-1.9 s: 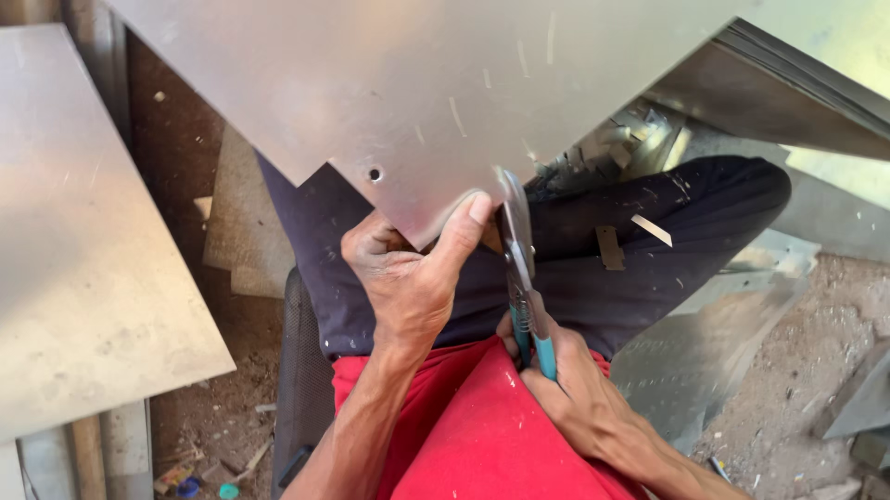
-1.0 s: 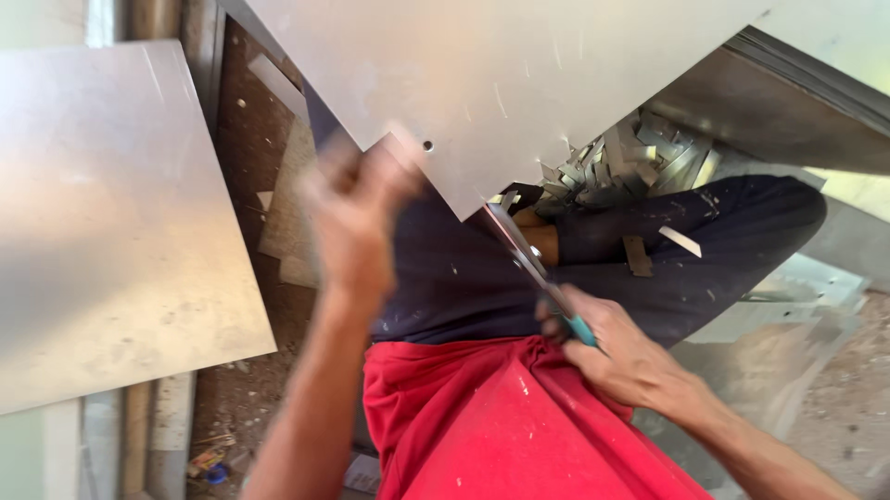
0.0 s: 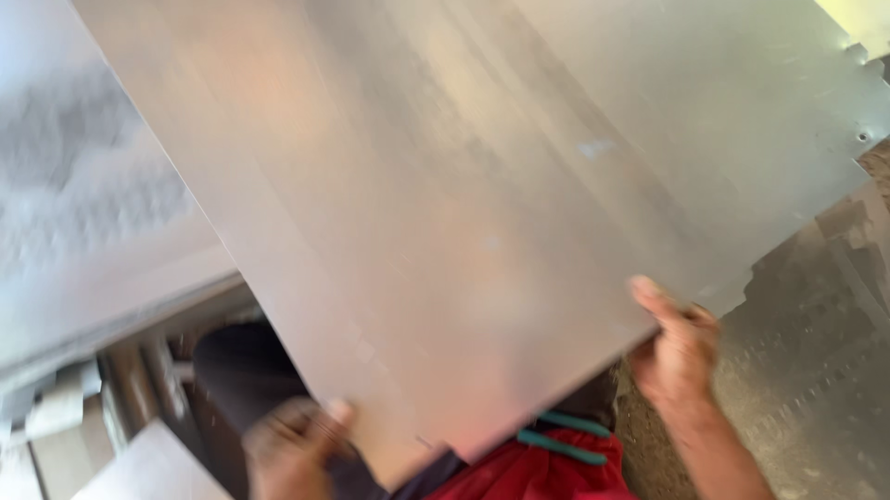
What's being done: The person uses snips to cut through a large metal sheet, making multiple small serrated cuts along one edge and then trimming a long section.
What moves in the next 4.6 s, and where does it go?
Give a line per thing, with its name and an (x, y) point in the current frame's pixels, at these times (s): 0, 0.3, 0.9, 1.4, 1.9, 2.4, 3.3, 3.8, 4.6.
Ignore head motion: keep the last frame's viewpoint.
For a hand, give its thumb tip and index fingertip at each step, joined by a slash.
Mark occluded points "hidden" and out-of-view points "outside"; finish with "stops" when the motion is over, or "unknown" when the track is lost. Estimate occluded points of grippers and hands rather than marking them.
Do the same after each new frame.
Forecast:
notched smooth metal sheet: (473, 194) (621, 152) (781, 74) (774, 145) (748, 138) stops
large metal sheet with round dimple: (90, 181) (90, 181) (90, 181) (90, 181) (308, 159) (373, 192) (408, 248) (398, 251) (397, 249)
tin snips with teal handles: (549, 435) (549, 435) (549, 435) (549, 435) (549, 435) (549, 435) (548, 433) (514, 423) (672, 460)
small brown metal template: (513, 331) (513, 331) (513, 331) (513, 331) (507, 349) (614, 357) (607, 334) stops
left hand: (342, 407)/(339, 421) (502, 283)/(491, 297) (785, 75)/(752, 116) (450, 157)/(421, 101) (489, 213)/(473, 141) (451, 281)/(475, 239) (574, 378)/(563, 362) (538, 304)/(553, 299) (621, 460)/(635, 444)
right hand: (645, 295)/(645, 291) (757, 244)/(743, 246) (802, 138)/(807, 145) (713, 208)/(717, 209) (515, 343)/(523, 326) (600, 355)/(608, 336) (577, 454)/(569, 412) (556, 452)/(552, 433) outside/(603, 481)

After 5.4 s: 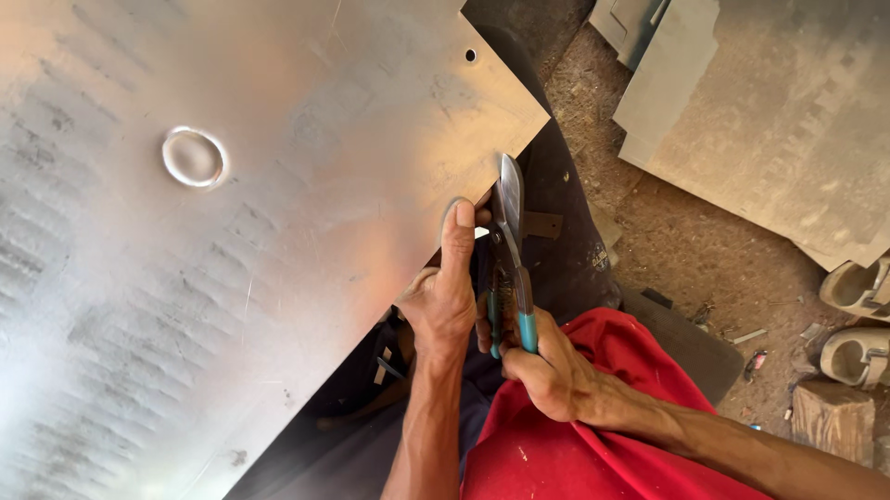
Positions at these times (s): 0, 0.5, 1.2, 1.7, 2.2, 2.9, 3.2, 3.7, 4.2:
large metal sheet with round dimple: (209, 194) (216, 195) (220, 326) (215, 372) (223, 372) (211, 352) (194, 300) (231, 269) (215, 287)
tin snips with teal handles: (510, 261) (506, 246) (540, 333) (522, 341) (487, 352) (560, 313) (536, 268) (523, 285) (526, 282)
left hand: (466, 191)/(465, 177) (465, 181)/(458, 165) (351, 404)/(333, 388) (361, 430)/(326, 385) (369, 423)/(336, 389) (359, 438)/(348, 407) (382, 316)/(392, 311) (443, 246)/(445, 229) (247, 336)/(242, 325)
right hand: (508, 356)/(485, 335) (509, 347)/(490, 338) (653, 342)/(589, 296) (655, 343)/(578, 300) (607, 339)/(585, 323) (635, 333)/(629, 325) (607, 359)/(563, 323) (551, 372)/(536, 349) (589, 355)/(578, 345)

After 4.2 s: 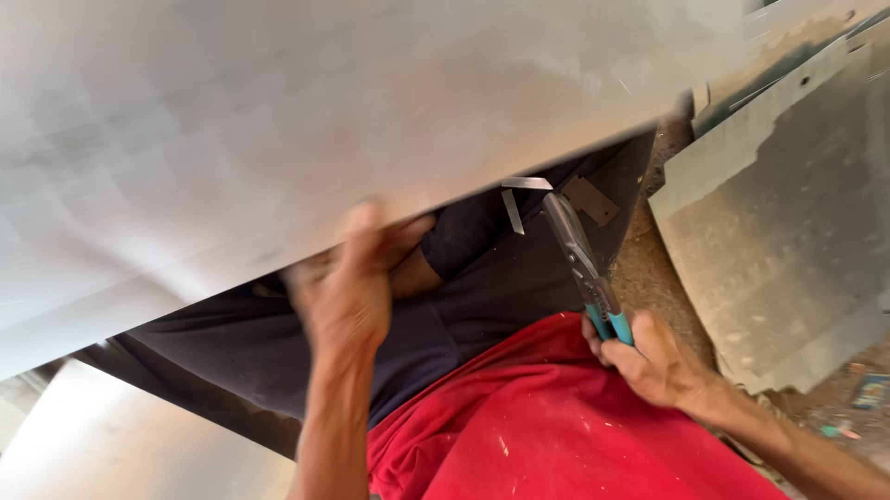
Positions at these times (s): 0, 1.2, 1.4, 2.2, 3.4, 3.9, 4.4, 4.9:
large metal sheet with round dimple: (306, 125) (266, 156) (294, 141) (264, 162) (144, 280) (184, 280) (226, 227) (220, 238)
tin snips with teal handles: (587, 271) (560, 256) (544, 248) (649, 203) (464, 217) (531, 215) (553, 211) (594, 302)
left hand: (354, 187)/(348, 174) (499, 154)/(491, 137) (546, 150)/(534, 128) (491, 245)/(483, 191) (273, 272)/(283, 250) (396, 214)/(398, 204) (470, 185)/(470, 181) (323, 266)/(359, 224)
right hand: (603, 360)/(589, 349) (543, 386)/(523, 341) (514, 358)/(504, 348) (619, 295)/(610, 277) (516, 274)/(501, 255) (556, 323)/(526, 290) (539, 276)/(539, 262) (642, 351)/(660, 327)

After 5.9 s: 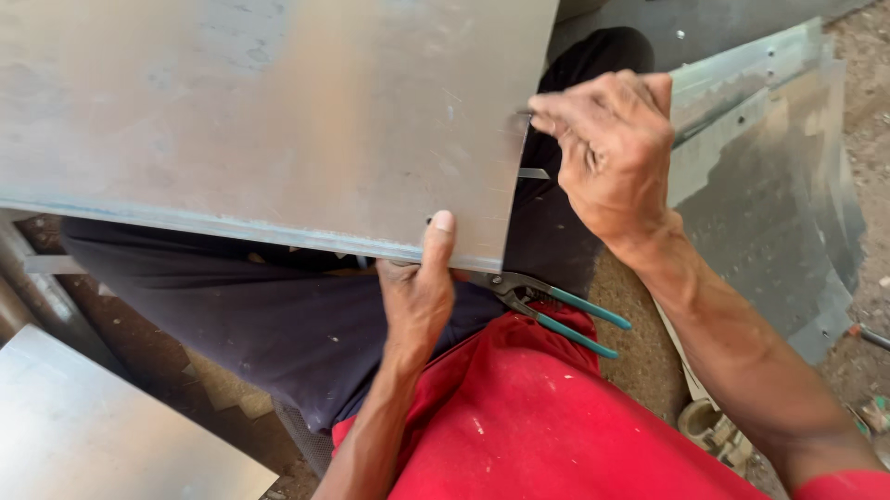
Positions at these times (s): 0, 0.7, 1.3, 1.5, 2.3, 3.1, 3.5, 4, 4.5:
large metal sheet with round dimple: (271, 118) (253, 113) (255, 121) (271, 110) (393, 92) (290, 133) (289, 146) (293, 150) (281, 142)
tin snips with teal handles: (540, 301) (540, 301) (537, 299) (536, 298) (600, 269) (563, 313) (488, 291) (453, 278) (453, 261)
small brown metal template: (535, 117) (547, 128) (529, 175) (525, 186) (525, 186) (525, 186) (525, 186) (525, 186) hidden
left hand: (448, 210)/(459, 235) (437, 214)/(445, 240) (433, 212)/(425, 205) (352, 216)/(358, 219) (565, 189)/(569, 188) (276, 211)/(275, 217) (335, 281)/(343, 276) (335, 279)/(342, 278) (346, 281)/(351, 282)
right hand: (552, 119)/(539, 108) (569, 131)/(551, 113) (513, 309)/(488, 303) (588, 329)/(580, 280) (590, 358)/(561, 325) (590, 352)/(572, 332) (550, 344)/(506, 319) (508, 335)/(473, 310) (494, 306)/(493, 297)

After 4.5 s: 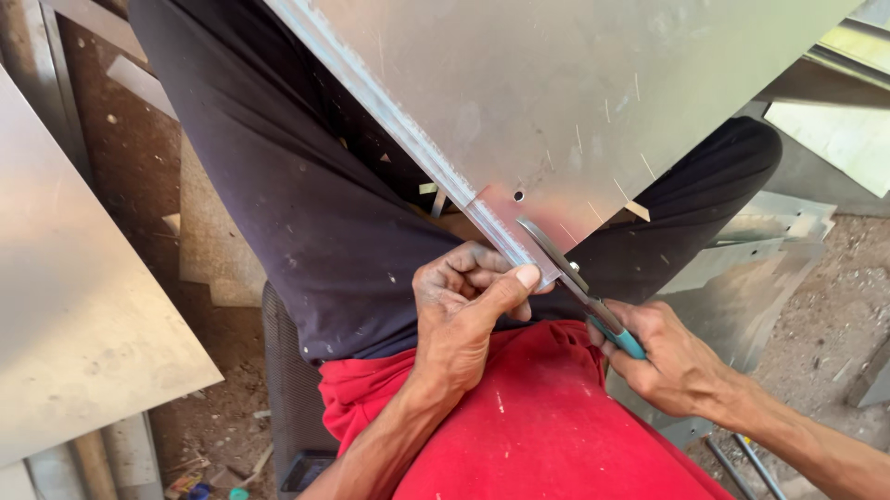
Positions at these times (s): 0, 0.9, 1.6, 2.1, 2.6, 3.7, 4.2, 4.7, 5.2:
large metal sheet with round dimple: (542, 100) (580, 94) (458, 96) (473, 85) (594, 84) (588, 88) (495, 80) (447, 93) (460, 89)
tin snips with teal handles: (581, 289) (655, 358) (556, 242) (571, 216) (654, 327) (659, 314) (631, 268) (622, 227) (630, 212)
left hand: (523, 271)/(519, 273) (552, 265)/(527, 241) (389, 247)/(376, 184) (366, 197)/(374, 210) (696, 250)/(692, 250) (644, 264)/(646, 256) (524, 229)/(510, 211) (502, 200)/(511, 183) (501, 199)/(500, 183)
right hand: (608, 350)/(603, 339) (668, 387)/(658, 375) (621, 302)/(566, 269) (639, 252)/(626, 249) (620, 407)/(598, 343) (633, 376)/(625, 352) (653, 329)/(634, 317) (682, 298)/(634, 265) (698, 263)/(690, 262)

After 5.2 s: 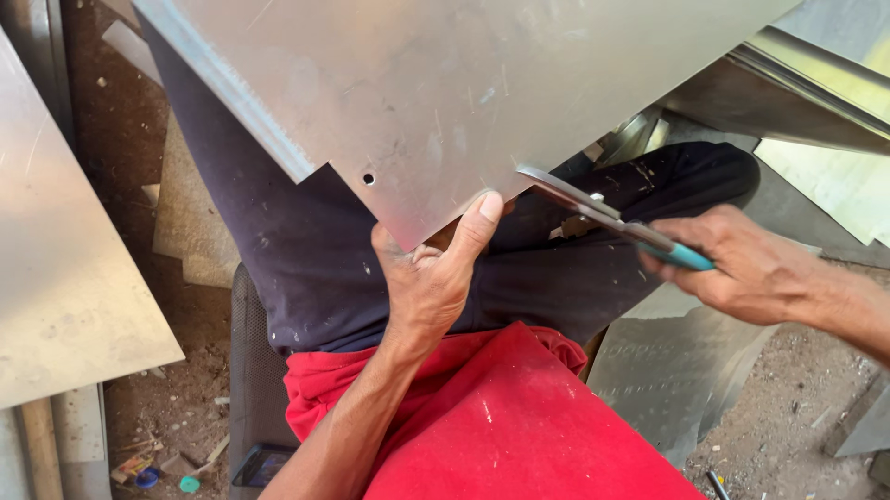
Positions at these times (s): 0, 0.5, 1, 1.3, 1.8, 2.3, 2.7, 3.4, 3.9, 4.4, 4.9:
large metal sheet with round dimple: (452, 86) (399, 83) (455, 94) (444, 97) (421, 96) (474, 106) (465, 98) (451, 41) outside outside (714, 46)
tin snips with teal handles: (615, 222) (538, 256) (591, 239) (584, 244) (562, 241) (517, 280) (566, 326) (576, 332) (582, 293) (574, 318) (574, 318)
left hand: (490, 204)/(489, 187) (486, 200)/(478, 192) (476, 207)/(473, 198) (481, 209)/(475, 201) (460, 217)/(450, 216) (451, 232)/(438, 209) (608, 251)/(557, 219) (545, 192)/(549, 193) (544, 292)/(527, 207) outside outside
right hand: (679, 277)/(672, 275) (547, 331)/(537, 310) (645, 303)/(621, 272) (633, 321)/(594, 283) (598, 299)/(589, 284) (549, 348)/(532, 328) (589, 368)/(586, 361) (630, 399)/(634, 394) (617, 314)/(611, 277) (650, 268)/(654, 307) (614, 219)/(582, 208)

